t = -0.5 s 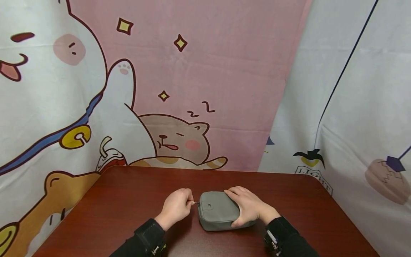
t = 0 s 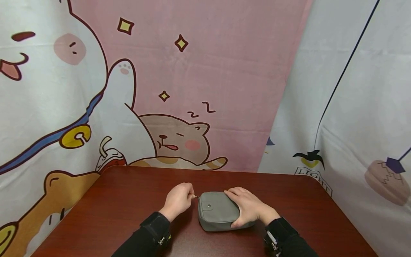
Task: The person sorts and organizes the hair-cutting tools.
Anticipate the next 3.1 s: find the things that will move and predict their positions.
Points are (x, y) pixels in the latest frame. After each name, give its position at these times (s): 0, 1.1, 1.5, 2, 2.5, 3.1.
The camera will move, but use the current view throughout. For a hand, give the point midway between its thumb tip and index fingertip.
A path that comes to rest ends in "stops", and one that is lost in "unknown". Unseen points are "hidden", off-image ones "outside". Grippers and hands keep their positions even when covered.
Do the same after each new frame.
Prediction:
left hand: (195, 198) (201, 195) (202, 194) (205, 194) (203, 195) (195, 195)

